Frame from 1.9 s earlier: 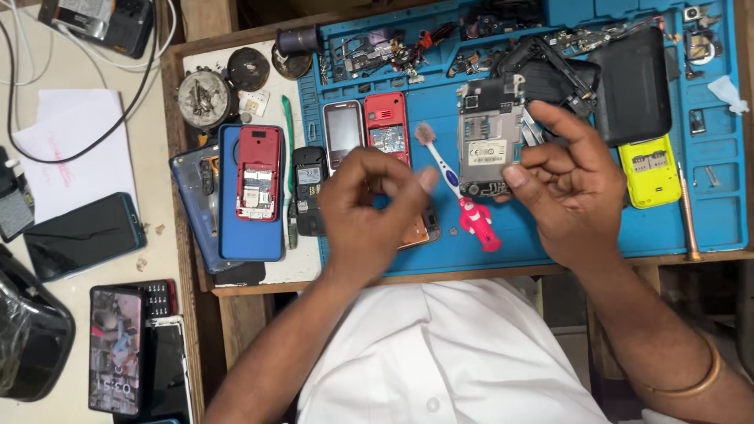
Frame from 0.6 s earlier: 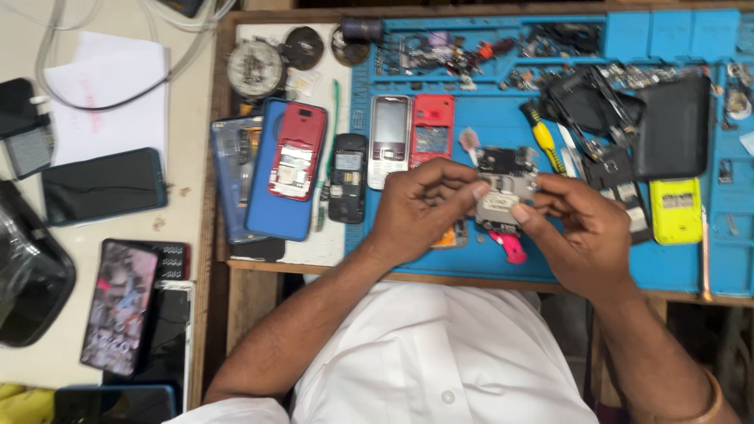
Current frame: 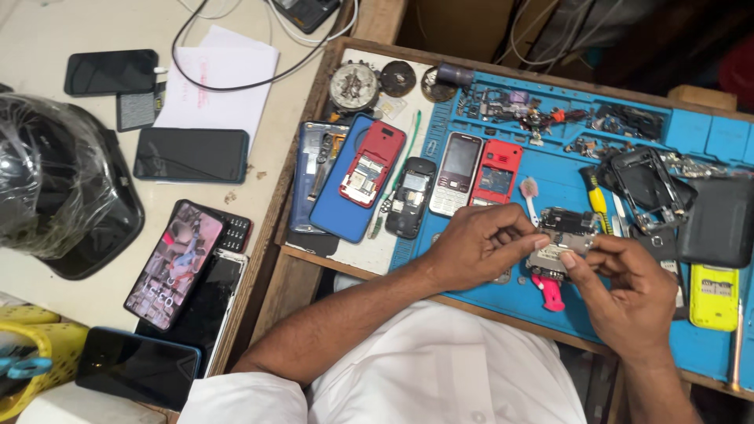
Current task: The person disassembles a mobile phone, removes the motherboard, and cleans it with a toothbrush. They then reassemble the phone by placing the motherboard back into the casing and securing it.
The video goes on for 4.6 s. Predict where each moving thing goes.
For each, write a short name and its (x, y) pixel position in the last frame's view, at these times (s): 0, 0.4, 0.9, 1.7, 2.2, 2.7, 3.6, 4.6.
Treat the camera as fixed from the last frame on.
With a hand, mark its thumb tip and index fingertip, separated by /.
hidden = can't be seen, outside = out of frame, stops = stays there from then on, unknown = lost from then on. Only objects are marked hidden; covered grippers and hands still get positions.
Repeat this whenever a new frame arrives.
phone motherboard (teal with grey metal shield): (563, 241) (563, 240) (566, 238) (556, 245) (551, 234) (552, 229) (556, 229) (587, 217)
left hand: (539, 244)/(529, 245) (537, 245)/(527, 243) (542, 258)/(533, 255) (546, 290)/(552, 234) (539, 283)/(543, 211) (302, 108)/(221, 60) (276, 137)/(208, 103) (545, 224)/(552, 163)
right hand: (571, 260)/(587, 243) (568, 258)/(592, 240) (540, 277)/(597, 207) (536, 300)/(577, 219) (539, 290)/(573, 224) (546, 273)/(576, 219) (549, 267)/(574, 217) (637, 248)/(584, 213)

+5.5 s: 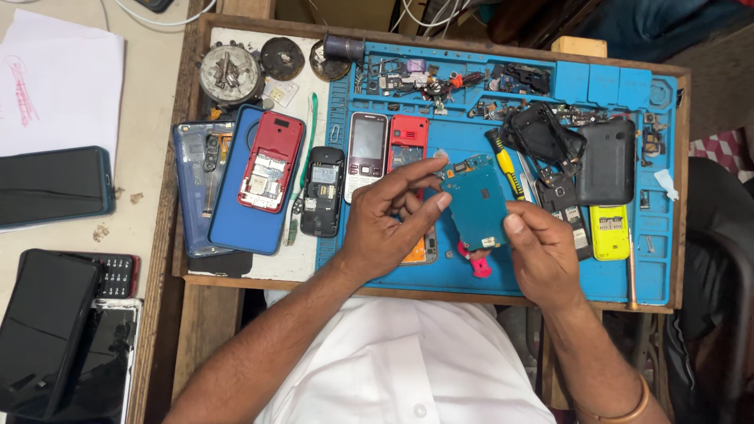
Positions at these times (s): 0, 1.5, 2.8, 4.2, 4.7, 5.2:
phone motherboard (teal with grey metal shield): (477, 204) (458, 207) (468, 203) (449, 213) (447, 217) (430, 204)
left hand: (441, 205)/(441, 161) (458, 218)/(464, 153) (455, 214)/(441, 225) (461, 226)/(451, 160) (455, 229)/(446, 156) (453, 238)/(417, 140)
right hand: (513, 223)/(488, 214) (458, 261)/(470, 250) (454, 257)/(456, 242) (474, 257)/(481, 235) (469, 264)/(477, 245) (468, 243)/(467, 224)

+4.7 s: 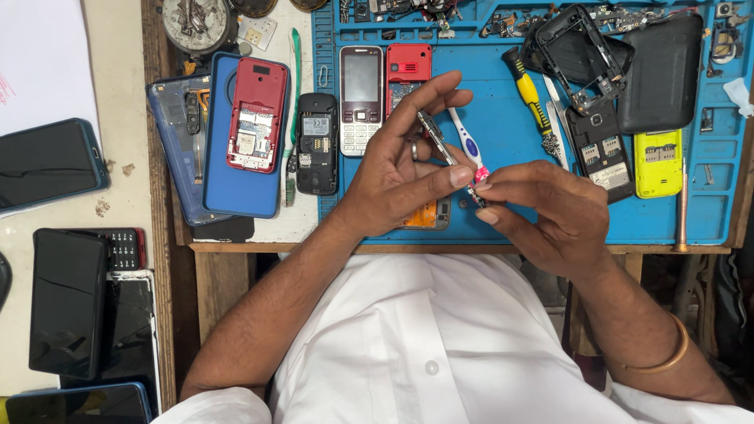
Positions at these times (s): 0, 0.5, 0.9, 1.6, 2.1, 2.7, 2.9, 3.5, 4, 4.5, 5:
phone motherboard (teal with grey metal shield): (451, 159) (429, 145) (459, 165) (463, 171) (446, 123) (450, 128) (444, 133) (458, 180) (463, 162) (473, 161) (469, 165)
left hand: (460, 174)/(447, 80) (457, 184)/(405, 63) (487, 195)/(471, 114) (488, 203)/(477, 117) (464, 152)/(407, 29) (447, 137)/(467, 82) (458, 147)/(477, 102) (473, 174)/(484, 94) (465, 175)/(482, 99) (478, 179)/(483, 132) (481, 178)/(484, 138)
right hand: (480, 211)/(488, 190) (478, 186)/(476, 164) (502, 162)/(507, 125) (506, 157)/(521, 149) (496, 165)/(513, 129) (483, 180)/(501, 137) (492, 174)/(516, 131) (491, 183)/(508, 144) (489, 189)/(502, 148) (522, 154)/(528, 126) (515, 158)/(508, 138)

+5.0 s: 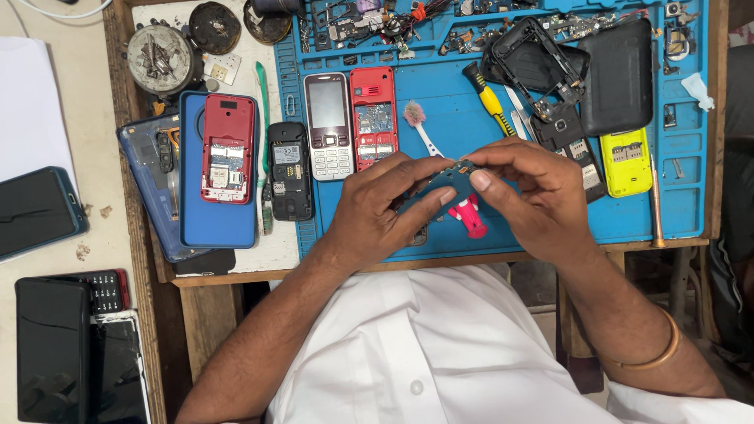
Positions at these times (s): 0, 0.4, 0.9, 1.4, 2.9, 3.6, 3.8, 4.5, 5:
phone motherboard (teal with grey metal shield): (436, 188) (439, 198) (426, 167) (446, 169) (453, 190) (449, 185) (450, 189) (417, 168) (375, 159)
left hand: (448, 200)/(446, 162) (448, 207)/(446, 174) (427, 176)/(418, 146) (441, 189)/(435, 160) (449, 206)/(450, 179) (441, 189)/(445, 137) (443, 191)/(447, 142) (424, 168)/(401, 97) (381, 158)/(397, 116)
right hand: (479, 177)/(470, 159) (477, 186)/(469, 171) (476, 181)/(486, 147) (456, 193)/(464, 165) (477, 191)/(480, 174) (477, 187)/(487, 130) (480, 184)/(488, 132) (474, 208)/(467, 134) (452, 192)/(450, 160)

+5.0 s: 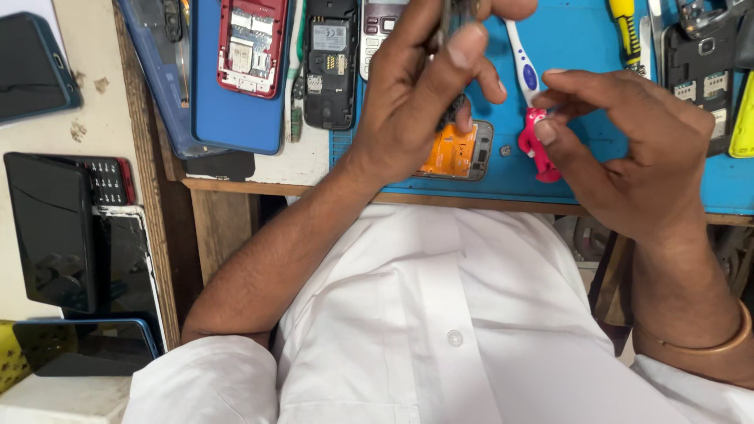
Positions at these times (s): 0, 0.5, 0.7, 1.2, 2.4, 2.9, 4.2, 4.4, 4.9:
phone motherboard (teal with grey metal shield): (457, 53) (452, 30) (447, 30) (456, 43) (454, 54) (453, 53) (468, 50) (468, 48) (440, 21)
toothbrush with pink, white and blue handle: (530, 85) (532, 96) (534, 95) (628, 79) (605, 61) (593, 83) (545, 131) (515, 135) (581, 102)
left hand: (472, 50)/outside (378, 4)/(491, 24) (375, 2)/(485, 24) (398, 11)/(492, 29) (395, 11)/(494, 39) (399, 13)/(493, 35) (420, 20)/(501, 43) (415, 17)/(501, 38) (378, 6)/outside
right hand: (537, 120)/(553, 73) (519, 142)/(539, 75) (532, 132)/(542, 70) (634, 93)/(628, 60) (612, 83)/(630, 55) (602, 95)/(619, 74) (548, 141)/(562, 117) (523, 141)/(541, 125) (599, 107)/(626, 89)

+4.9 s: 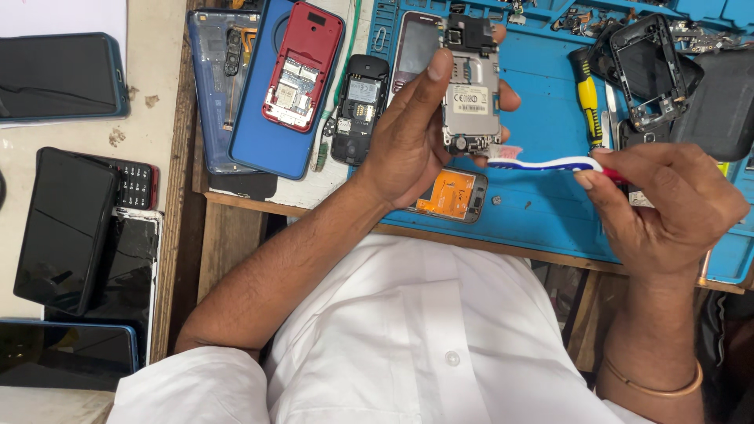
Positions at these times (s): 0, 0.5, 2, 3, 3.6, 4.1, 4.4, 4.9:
phone motherboard (teal with grey metal shield): (471, 85) (458, 86) (500, 125) (532, 159) (294, 32) (273, 21) (411, 84) (404, 56)
toothbrush with pink, white and blue handle: (575, 165) (597, 168) (622, 143) (665, 122) (571, 129) (566, 125) (562, 125) (557, 121)
left hand: (427, 66)/(491, 54) (413, 62)/(474, 22) (525, 168)/(507, 78) (534, 191)/(553, 105) (231, 8)/outside (253, 9)/outside (435, 113)/(411, 24) (398, 76)/(403, 22)
right hand: (589, 171)/(612, 159) (594, 175)/(617, 163) (632, 154)/(630, 148) (649, 151)/(658, 132) (573, 143)/(571, 115) (556, 149)/(569, 119) (559, 149)/(565, 119) (555, 150)/(560, 121)

